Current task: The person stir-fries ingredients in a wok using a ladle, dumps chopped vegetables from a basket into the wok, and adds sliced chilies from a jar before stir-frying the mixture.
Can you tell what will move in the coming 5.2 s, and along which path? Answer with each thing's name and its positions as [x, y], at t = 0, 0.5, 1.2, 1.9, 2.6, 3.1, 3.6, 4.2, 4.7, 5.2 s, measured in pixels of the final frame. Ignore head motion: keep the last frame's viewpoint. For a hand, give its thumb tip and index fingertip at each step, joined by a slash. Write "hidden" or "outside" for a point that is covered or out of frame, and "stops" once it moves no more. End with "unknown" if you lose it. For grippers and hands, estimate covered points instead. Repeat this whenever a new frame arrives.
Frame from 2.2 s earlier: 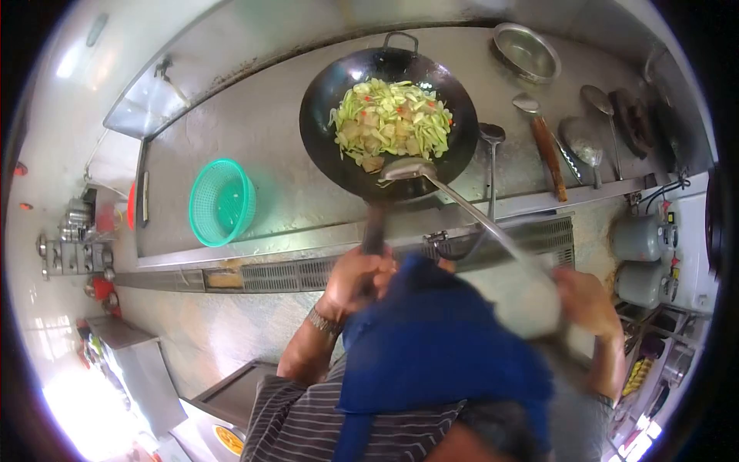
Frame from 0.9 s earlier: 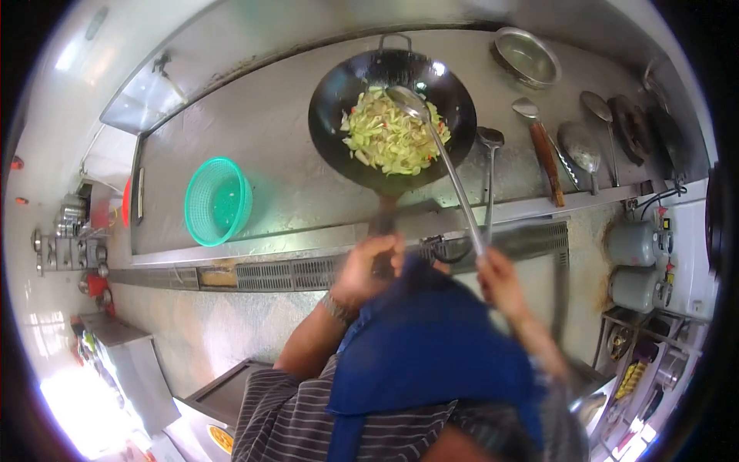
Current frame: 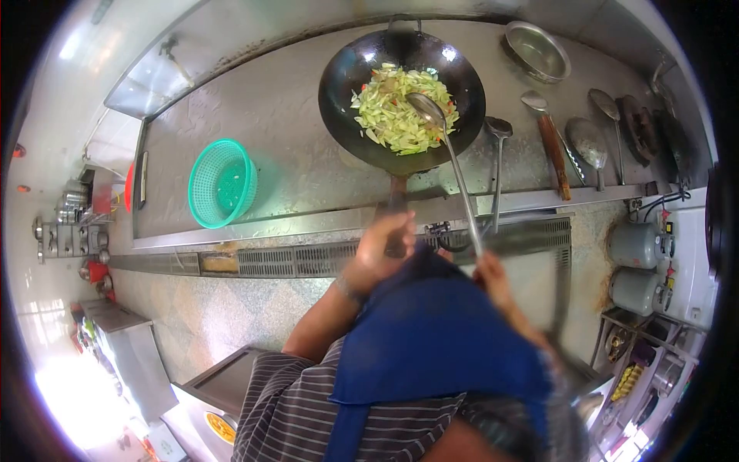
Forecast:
long steel ladle: [454, 162] [455, 162] [447, 164] [443, 170] [445, 178] [446, 186] [451, 168] [445, 156] [447, 167] [441, 152]
pale vegetable slice: hidden hidden hidden [395, 145] [379, 143] [369, 134] [390, 154] [417, 347] hidden hidden
left hand: [401, 216]/[410, 215] [400, 216]/[411, 216] [400, 216]/[410, 215] [403, 216]/[412, 215] [368, 164]/[366, 149] [378, 153]/[383, 151] [387, 158]/[374, 154] [286, 378]/[289, 270] [388, 349]/[419, 332] [357, 304]/[361, 303]
right hand: [480, 259]/[472, 257] [488, 259]/[479, 258] [493, 254]/[481, 259] [498, 246]/[479, 255] [518, 267]/[492, 280] [520, 279]/[493, 291] [502, 262]/[488, 267] [493, 249]/[482, 252] [489, 242]/[474, 247] [487, 237]/[478, 234]

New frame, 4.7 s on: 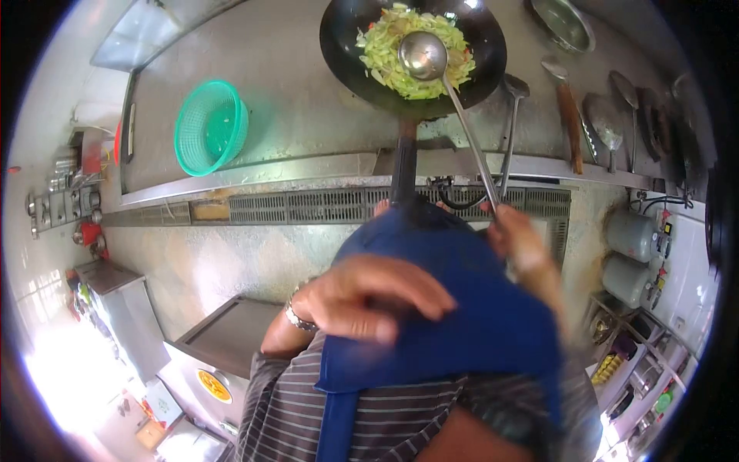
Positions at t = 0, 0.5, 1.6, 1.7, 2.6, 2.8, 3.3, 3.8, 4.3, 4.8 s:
long steel ladle: [463, 118] [458, 97] [458, 99] [456, 101] [464, 131] [475, 115] [476, 97] [455, 53] [434, 75] [426, 84]
green vegetable slice: hidden hidden [400, 61] [392, 63] [376, 74] [409, 80] hidden hidden hidden hidden
left hand: [394, 330]/[429, 310] [351, 256]/[355, 254] [323, 238]/[322, 237] [322, 217]/[318, 212] [382, 97]/[387, 93] [410, 96]/[408, 71] [368, 337]/[343, 290] [352, 265]/[353, 258] [346, 272]/[350, 264] [349, 265]/[347, 260]
right hand: [503, 206]/[485, 209] [501, 201]/[490, 196] [512, 201]/[493, 204] [514, 208]/[495, 211] [526, 244]/[501, 246] [527, 230]/[504, 231] [519, 210]/[503, 210] [497, 166]/[493, 157] [492, 161]/[491, 148] [484, 168]/[482, 150]

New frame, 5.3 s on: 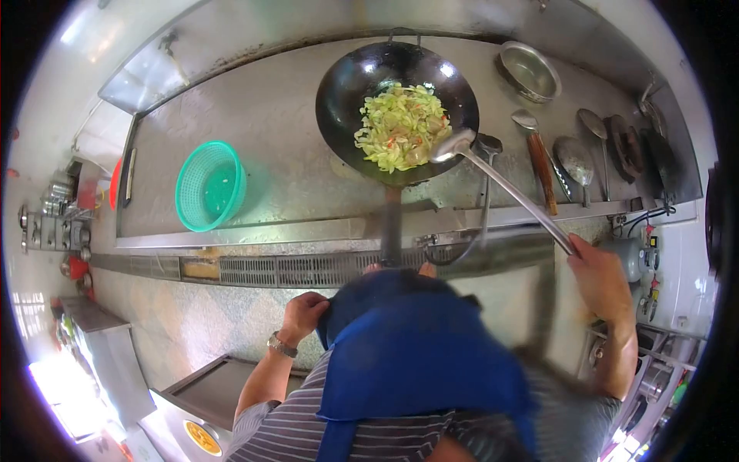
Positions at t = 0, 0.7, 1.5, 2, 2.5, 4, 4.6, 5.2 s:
long steel ladle: [503, 184] [463, 198] [433, 166] [444, 221] stops
left hand: [327, 303]/[325, 302] [340, 324]/[339, 313] [372, 340]/[364, 333] [405, 362]/[401, 360] [399, 387]/[400, 386] [397, 410]/[392, 402] [395, 411]/[397, 409] outside
right hand: [574, 260]/[572, 237] [551, 284]/[546, 263] [472, 226]/[468, 212] [420, 322]/[406, 313] [404, 390]/[392, 383] [403, 400]/[386, 403] [391, 406]/[385, 405] [390, 419]/[386, 414]

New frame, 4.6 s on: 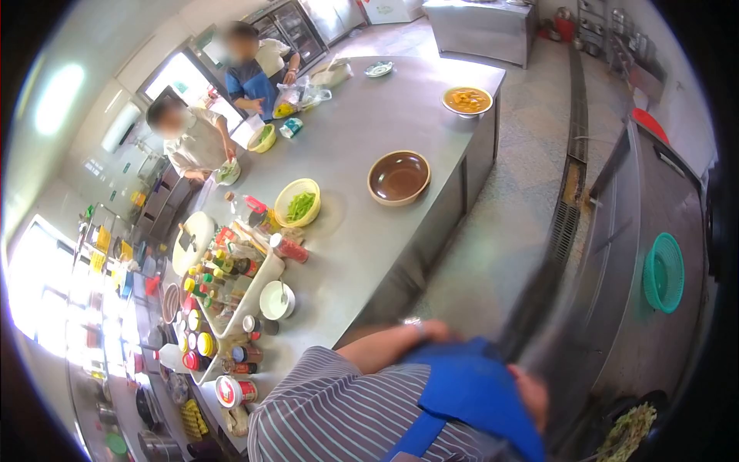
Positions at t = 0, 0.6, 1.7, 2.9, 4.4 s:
left hand: [457, 345]/[448, 343] [531, 329]/[538, 348] [535, 305]/[541, 298] [439, 368]/[446, 361] [358, 331]/[361, 328]
right hand: [519, 380]/[512, 369] [517, 378]/[509, 369] [540, 343]/[525, 335] [500, 327]/[494, 335] [381, 310]/[379, 322]

